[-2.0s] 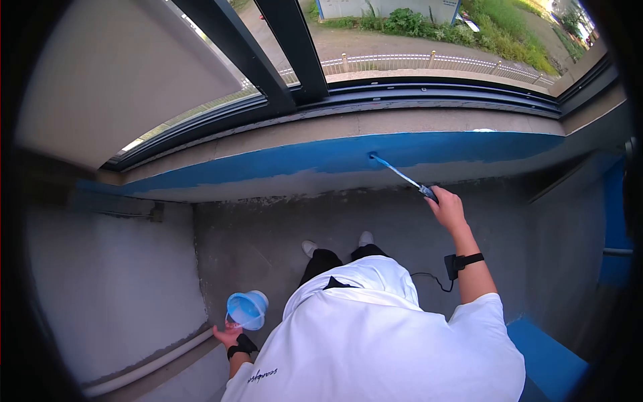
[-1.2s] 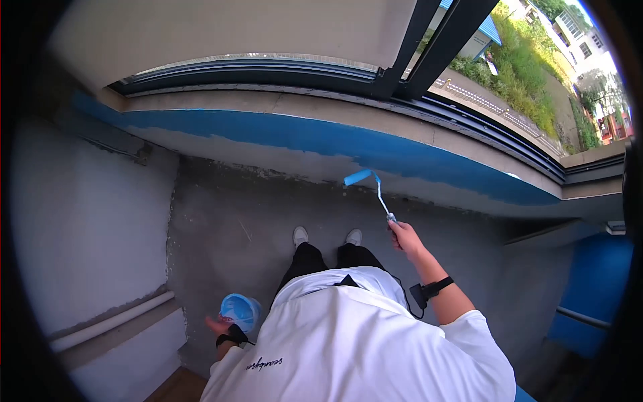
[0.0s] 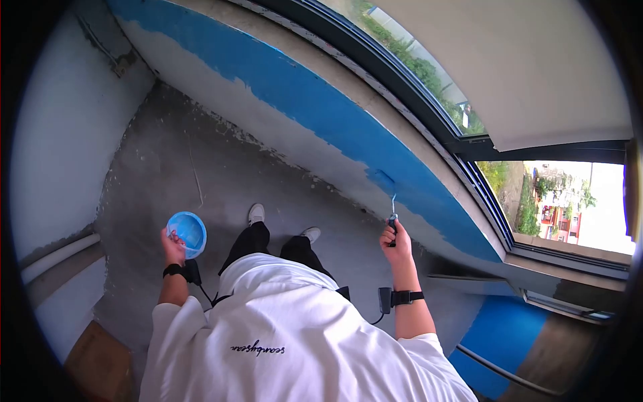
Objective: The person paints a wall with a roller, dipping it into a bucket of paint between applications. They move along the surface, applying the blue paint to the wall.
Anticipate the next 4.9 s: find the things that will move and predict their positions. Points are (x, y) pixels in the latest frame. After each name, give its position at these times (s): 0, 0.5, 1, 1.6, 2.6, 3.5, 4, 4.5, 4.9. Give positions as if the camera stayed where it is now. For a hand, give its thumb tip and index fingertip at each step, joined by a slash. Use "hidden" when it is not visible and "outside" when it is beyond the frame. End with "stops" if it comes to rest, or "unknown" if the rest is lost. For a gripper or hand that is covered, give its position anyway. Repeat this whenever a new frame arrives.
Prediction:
small paint roller with dark handle: (393, 200) (395, 202) (372, 191) (385, 195) (360, 184) (387, 203) (396, 206) (381, 198) (382, 195)
small plastic bucket of blue paint: (186, 235) (185, 235) (187, 227) (184, 238) (179, 243) (179, 238) (179, 261) (181, 277) (182, 290)
left hand: (163, 227)/(171, 232) (161, 232)/(170, 235) (161, 228)/(170, 232) (161, 236)/(170, 240) (155, 243)/(163, 246) (149, 237)/(158, 244) (140, 258)/(151, 264) (134, 283)/(148, 288) (140, 301)/(153, 301)
right hand: (397, 219)/(389, 221) (398, 224)/(390, 225) (375, 206)/(368, 208) (388, 218)/(380, 220) (364, 197)/(356, 198) (381, 216)/(375, 218) (391, 223)/(386, 227) (376, 208)/(372, 212) (380, 199)/(377, 201)

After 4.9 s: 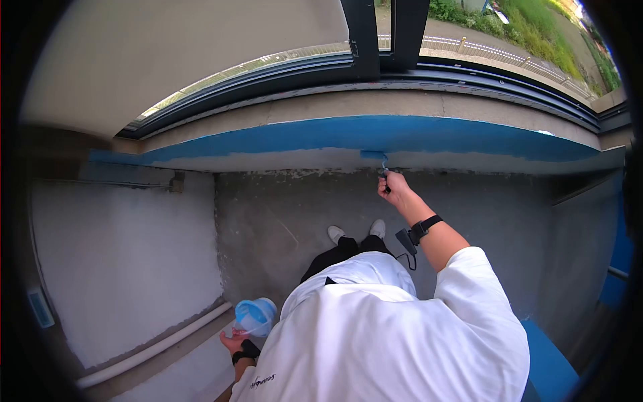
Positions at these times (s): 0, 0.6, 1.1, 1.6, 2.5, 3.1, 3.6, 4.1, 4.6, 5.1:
small paint roller with dark handle: (384, 166) (373, 169) (356, 170) (347, 171) (357, 168) (383, 173) (385, 172) (367, 165) (458, 177) (391, 164)
small plastic bucket of blue paint: (255, 318) (261, 319) (234, 271) (214, 239) (228, 274) (236, 278) (235, 281) (238, 281) (227, 287) (230, 289)
left hand: (220, 330)/(231, 329) (231, 328)/(241, 329) (217, 275)/(222, 277) (195, 243)/(200, 245) (199, 274)/(206, 279) (205, 281)/(214, 286) (204, 285)/(213, 291) (201, 286)/(211, 291) (189, 294)/(200, 297) (189, 298)/(201, 299)
right hand: (385, 171)/(381, 176) (381, 180)/(376, 186) (363, 192)/(358, 198) (350, 192)/(347, 199) (359, 180)/(356, 187) (388, 195)/(384, 202) (390, 195)/(389, 203) (392, 184)/(396, 178) (466, 201)/(472, 202) (418, 180)/(423, 177)

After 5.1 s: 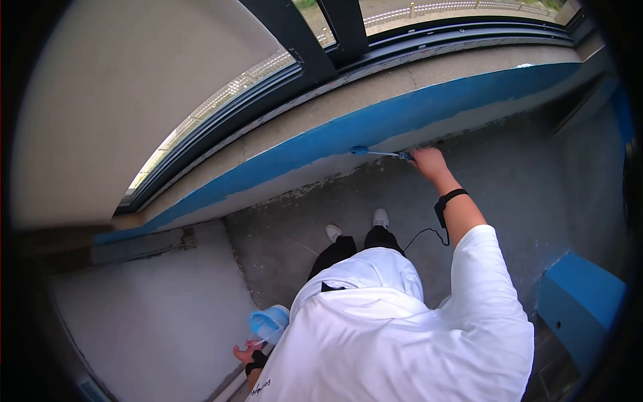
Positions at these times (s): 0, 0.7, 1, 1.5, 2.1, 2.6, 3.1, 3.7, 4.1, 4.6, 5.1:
small paint roller with dark handle: (383, 154) (430, 141) (388, 151) (447, 141) (410, 144) (407, 148) (387, 165) (326, 215) (304, 230) (318, 228) (330, 230)
small plastic bucket of blue paint: (269, 324) (262, 316) (263, 314) (264, 308) (259, 301) (262, 308) (262, 310) (254, 263) (275, 237) (293, 235) (294, 234)
left hand: (233, 344)/(245, 342) (226, 335)/(238, 333) (225, 333)/(237, 331) (226, 323)/(238, 323) (222, 317)/(234, 317) (225, 323)/(236, 321) (231, 318)/(241, 318) (236, 264)/(246, 264) (261, 227)/(271, 231) (280, 224)/(289, 229) (287, 227)/(295, 229)
right hand: (414, 160)/(419, 155) (458, 155)/(463, 151) (419, 158)/(423, 153) (471, 161)/(476, 159) (441, 158)/(446, 154) (437, 161)/(441, 157) (412, 186)/(420, 181) (362, 236)/(370, 231) (339, 241)/(344, 233) (346, 239)/(349, 238) (368, 247)/(372, 238)

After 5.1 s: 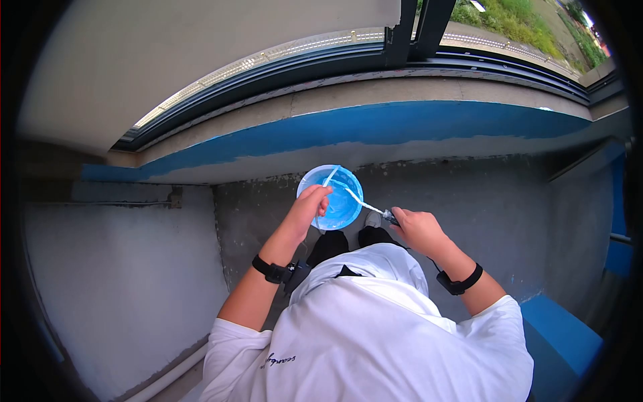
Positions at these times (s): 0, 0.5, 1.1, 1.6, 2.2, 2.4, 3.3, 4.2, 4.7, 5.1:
small paint roller with dark handle: (362, 203) (364, 210) (372, 205) (377, 205) (381, 210) (384, 208) (376, 211) (370, 207) (372, 187) (363, 162)
small plastic bucket of blue paint: (331, 197) (336, 198) (339, 196) (341, 196) (344, 196) (345, 196) hidden (316, 199) (294, 191) (279, 192)
right hand: (396, 226)/(401, 218) (398, 237)/(398, 223) (407, 235)/(405, 219) (408, 236)/(407, 219) (412, 244)/(412, 228) (415, 244)/(415, 227) (411, 243)/(410, 226) (401, 238)/(401, 223) (386, 228)/(390, 226) (370, 193)/(372, 198)

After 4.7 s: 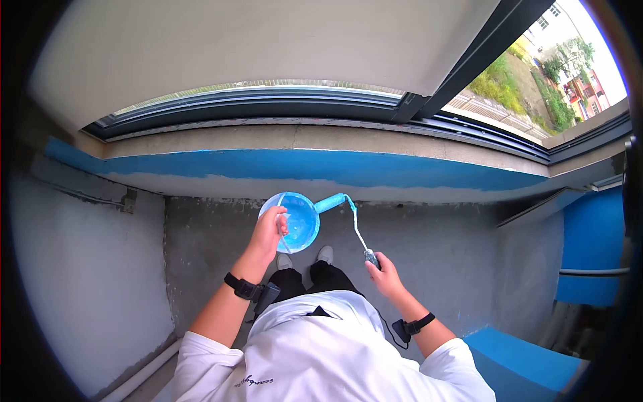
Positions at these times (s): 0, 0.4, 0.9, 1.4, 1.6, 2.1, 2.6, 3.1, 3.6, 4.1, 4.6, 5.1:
small paint roller with dark handle: (356, 225) (345, 201) (331, 202) (348, 202) (341, 202) (329, 204) (313, 202) (316, 204) (316, 202) (316, 201) (315, 203) (300, 201)
small plastic bucket of blue paint: (290, 222) (255, 219) (222, 270) (226, 272) (232, 261) (228, 264) (222, 281) stops
left hand: (283, 210)/(286, 213) (246, 219)/(250, 222) (214, 263)/(217, 268) (215, 270)/(219, 273) (220, 262)/(224, 265) (220, 263)/(224, 266) (214, 279)/(218, 283) stops
right hand: (367, 263)/(369, 262) (350, 230)/(350, 235) (337, 222)/(337, 226) (352, 227)/(352, 231) (347, 224)/(348, 228) (338, 223)/(336, 227) (322, 221)/(321, 223) (324, 224)/(321, 225) (325, 222)/(323, 224) (326, 220)/(324, 222) (322, 222)/(321, 225) (309, 227)/(309, 230)

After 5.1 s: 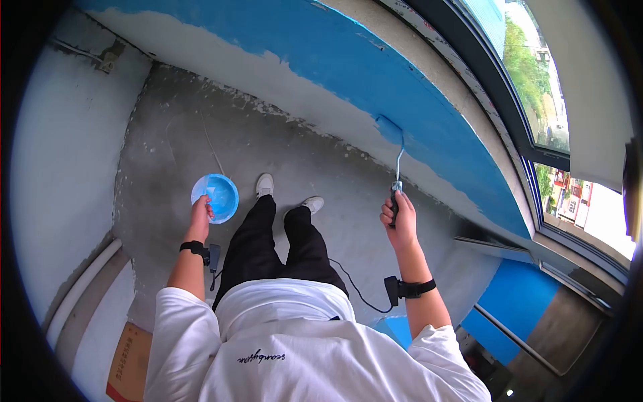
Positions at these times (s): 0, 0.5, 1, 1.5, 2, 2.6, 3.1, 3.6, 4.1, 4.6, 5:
small paint roller with dark handle: (399, 158) (379, 147) (373, 148) (387, 154) (395, 159) (394, 158) (389, 159) (384, 157) (383, 157) (396, 165) (393, 160)
right hand: (397, 193)/(393, 195) (384, 171)/(379, 173) (379, 167)/(373, 168) (390, 177)/(386, 178) (400, 187)/(393, 185) (403, 182)/(395, 181) (392, 180)/(385, 180) (390, 174)/(383, 173) (387, 174)/(381, 174) (394, 190)/(388, 189) (393, 182)/(388, 182)

